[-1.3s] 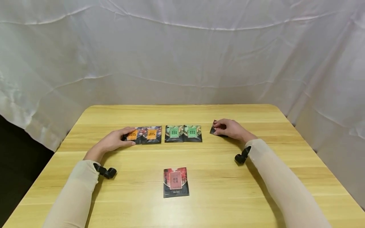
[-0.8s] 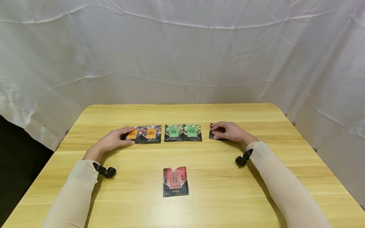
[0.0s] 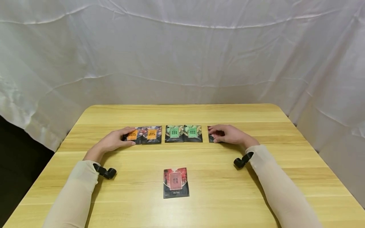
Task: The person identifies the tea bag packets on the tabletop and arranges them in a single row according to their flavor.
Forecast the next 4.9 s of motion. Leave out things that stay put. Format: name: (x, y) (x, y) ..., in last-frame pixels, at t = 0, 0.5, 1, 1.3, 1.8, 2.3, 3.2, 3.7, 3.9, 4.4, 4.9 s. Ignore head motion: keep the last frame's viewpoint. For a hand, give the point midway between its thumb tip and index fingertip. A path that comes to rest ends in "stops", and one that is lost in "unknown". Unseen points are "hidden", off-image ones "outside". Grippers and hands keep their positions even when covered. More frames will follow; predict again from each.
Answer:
right hand: (212, 137) (214, 134) (212, 135) (212, 134) (211, 133) (203, 140) (181, 168) (172, 184) (170, 189) (170, 190) (172, 185)

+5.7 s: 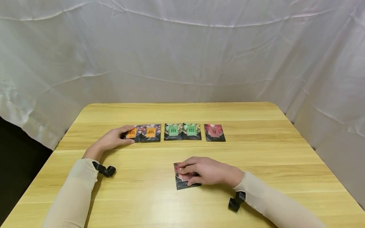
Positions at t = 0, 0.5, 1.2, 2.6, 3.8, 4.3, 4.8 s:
red and black tea bag packet: (187, 175) (202, 170) (220, 164) (243, 146) (233, 133) stops
right hand: (183, 178) (198, 173) (216, 166) (238, 146) (229, 132) stops

